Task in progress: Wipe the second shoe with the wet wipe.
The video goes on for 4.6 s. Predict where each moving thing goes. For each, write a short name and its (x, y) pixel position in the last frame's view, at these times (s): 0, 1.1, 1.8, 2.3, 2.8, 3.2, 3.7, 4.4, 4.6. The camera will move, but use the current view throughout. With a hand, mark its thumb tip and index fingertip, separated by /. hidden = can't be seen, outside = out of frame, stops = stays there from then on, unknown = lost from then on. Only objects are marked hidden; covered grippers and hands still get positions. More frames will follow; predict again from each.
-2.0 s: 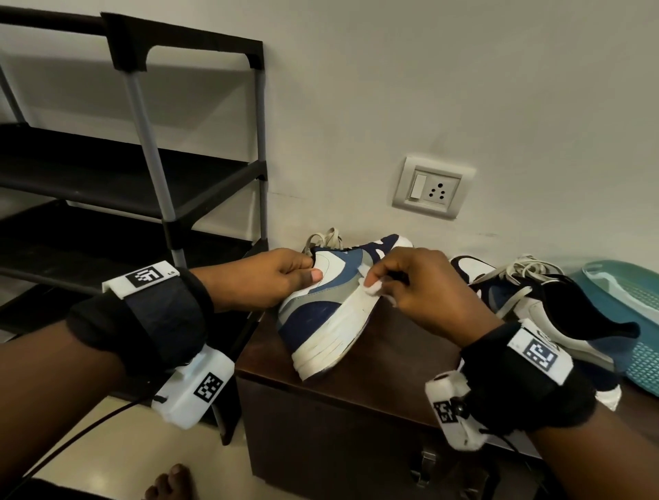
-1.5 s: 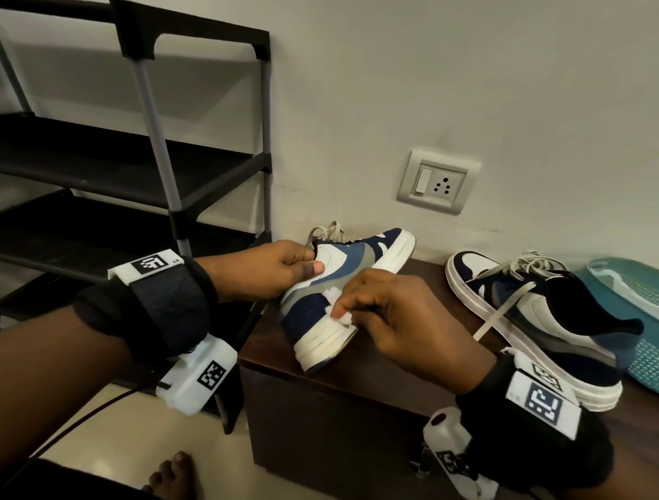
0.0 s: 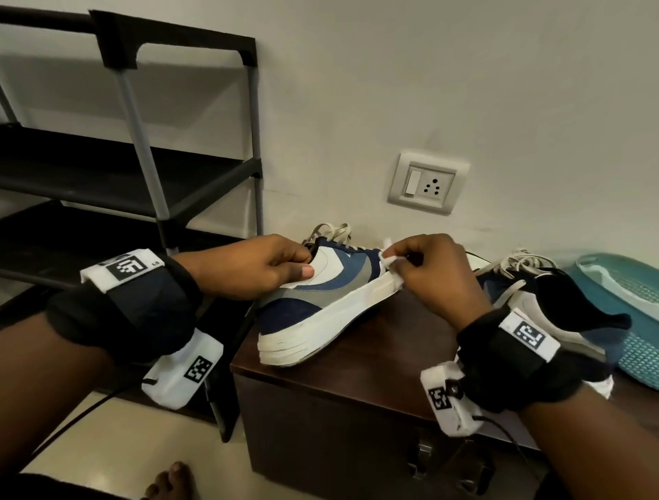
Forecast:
white wet wipe: (388, 260) (401, 254) (373, 263) (390, 258) (406, 248) (400, 247) (395, 253) (384, 266) (397, 259)
left hand: (314, 270)/(297, 286) (328, 281)/(300, 290) (340, 263)/(315, 258) (329, 255)/(297, 279) (332, 253)/(299, 267) (341, 264)/(304, 275) (343, 270)/(306, 282) (338, 260)/(312, 266) (338, 262)/(315, 269)
right hand: (395, 260)/(381, 258) (411, 250)/(396, 250) (382, 259)/(368, 259) (399, 259)/(388, 257) (415, 243)/(401, 243) (409, 244)/(396, 241) (405, 254)/(393, 253) (389, 265)/(378, 266) (410, 261)/(393, 262)

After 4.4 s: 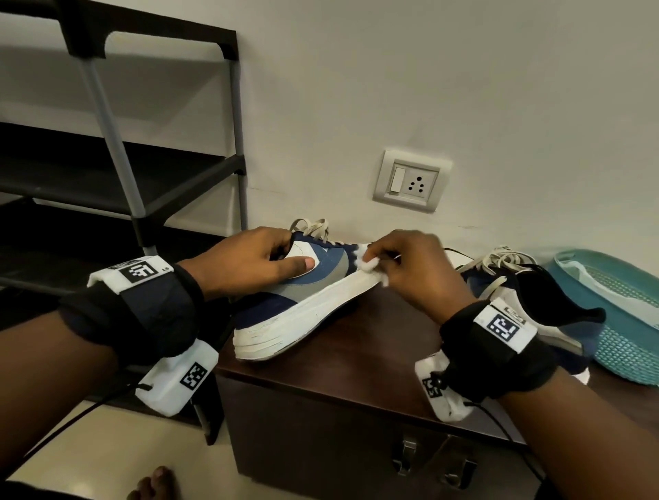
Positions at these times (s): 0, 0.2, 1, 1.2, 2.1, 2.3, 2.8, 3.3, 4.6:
navy, blue and white sneaker: (312, 289) (313, 289) (306, 282) (305, 282) (303, 298) (302, 299) (300, 301) (297, 297) (297, 293)
white wet wipe: (369, 264) (381, 257) (389, 251) (362, 263) (411, 268) (379, 260) (370, 266) (386, 272) (378, 273)
left hand: (321, 258)/(296, 265) (321, 260)/(299, 267) (308, 253)/(301, 255) (311, 255)/(303, 257) (302, 274)/(289, 280) (302, 276)/(288, 280) (303, 277)/(295, 278) (300, 273)/(293, 276) (298, 268)/(289, 274)
right hand: (374, 263)/(362, 264) (394, 259)/(377, 260) (396, 245)/(383, 245) (374, 259)/(357, 259) (420, 269)/(404, 266) (391, 263)/(375, 262) (383, 268)/(368, 267) (393, 270)/(380, 270) (391, 280)/(373, 274)

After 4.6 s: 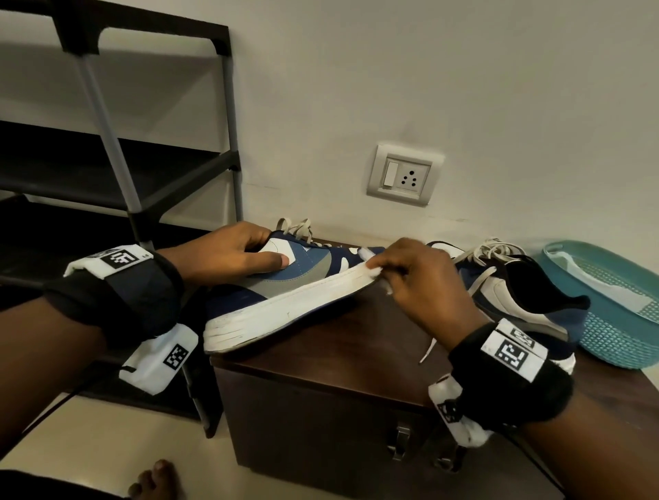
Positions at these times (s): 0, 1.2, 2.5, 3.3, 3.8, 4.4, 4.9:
navy, blue and white sneaker: (292, 286) (296, 286) (294, 287) (297, 288) (311, 300) (337, 297) (338, 291)
white wet wipe: (372, 265) (383, 246) (370, 247) (401, 254) (452, 276) (415, 331) (368, 306)
left hand: (293, 260)/(284, 267) (294, 260)/(287, 266) (298, 261)/(286, 267) (295, 263)/(288, 268) (310, 280)/(313, 272) (291, 253)/(314, 226) (350, 323)/(361, 252)
right hand: (384, 272)/(367, 266) (398, 248)/(378, 247) (385, 249)/(368, 247) (410, 248)/(396, 253) (455, 269)/(444, 266) (408, 330)/(400, 323) (376, 308)/(359, 311)

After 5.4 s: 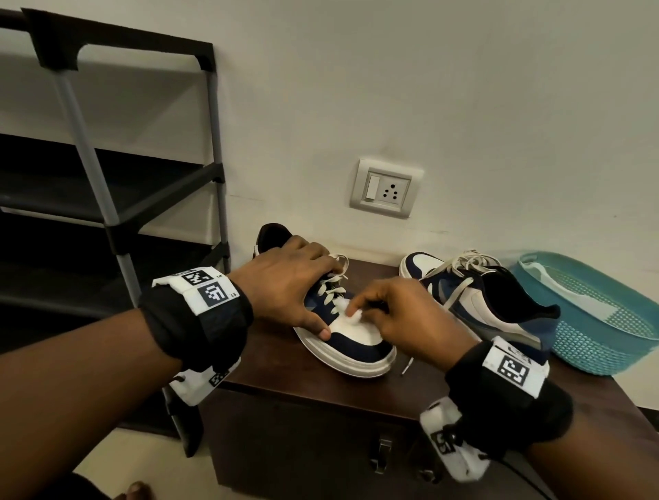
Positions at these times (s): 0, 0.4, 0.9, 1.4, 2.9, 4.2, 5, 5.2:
white wet wipe: (349, 313) (349, 317) (367, 304) (367, 300) (363, 326) (397, 344) (388, 326) (365, 299)
left hand: (331, 335)/(342, 264) (331, 333)/(343, 264) (332, 334)/(344, 265) (333, 334)/(344, 264) (332, 334)/(344, 266) (332, 335)/(349, 280) stops
right hand: (362, 312)/(346, 316) (352, 315)/(344, 316) (372, 302)/(359, 304) (366, 300)/(356, 294) (371, 324)/(357, 326) (395, 343)/(388, 342) (392, 328)/(383, 322) (369, 300)/(361, 294)

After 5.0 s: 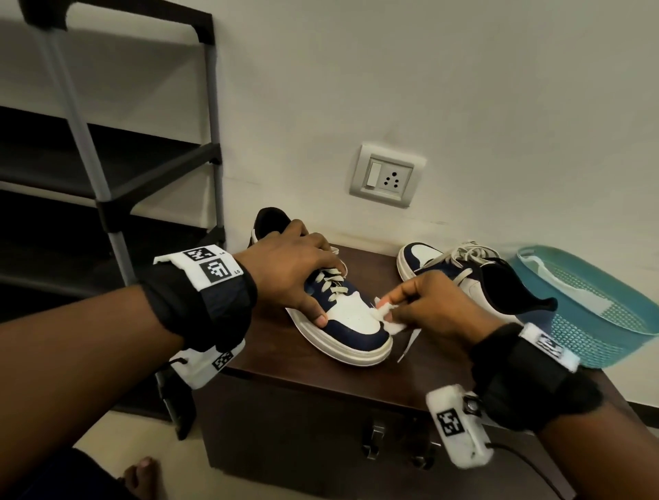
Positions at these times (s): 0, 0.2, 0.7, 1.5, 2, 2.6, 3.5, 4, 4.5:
white wet wipe: (385, 314) (362, 287) (394, 359) (350, 308) (371, 318) (390, 344) (375, 298) (390, 317) (396, 342)
right hand: (389, 317)/(380, 311) (366, 288)/(359, 282) (400, 356)/(387, 349) (352, 308)/(339, 308) (374, 317)/(360, 320) (389, 343)/(381, 343) (381, 301)/(370, 294) (396, 321)/(390, 318) (397, 349)/(391, 344)

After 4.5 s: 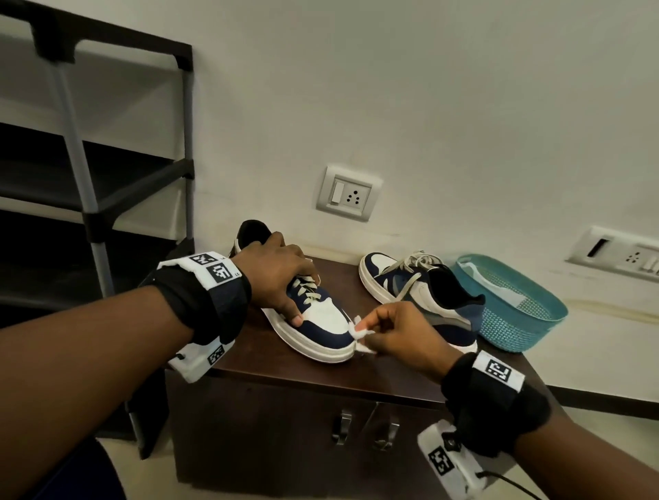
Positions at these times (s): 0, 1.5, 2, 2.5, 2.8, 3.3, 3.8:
navy, blue and white sneaker: (295, 294) (277, 295) stops
white wet wipe: (360, 336) (302, 323) (309, 340) (320, 323) (286, 388) (315, 298) (298, 294)
left hand: (302, 326)/(317, 280) (284, 320)/(255, 299) (283, 317)/(254, 299) (287, 319)/(261, 303) (285, 318)/(256, 301) (315, 344)/(276, 295) (307, 346)/(267, 293)
right hand: (361, 343)/(356, 339) (306, 326)/(295, 324) (305, 340)/(302, 340) (318, 320)/(317, 319) (283, 380)/(283, 382) (314, 296)/(312, 295) (303, 293)/(293, 291)

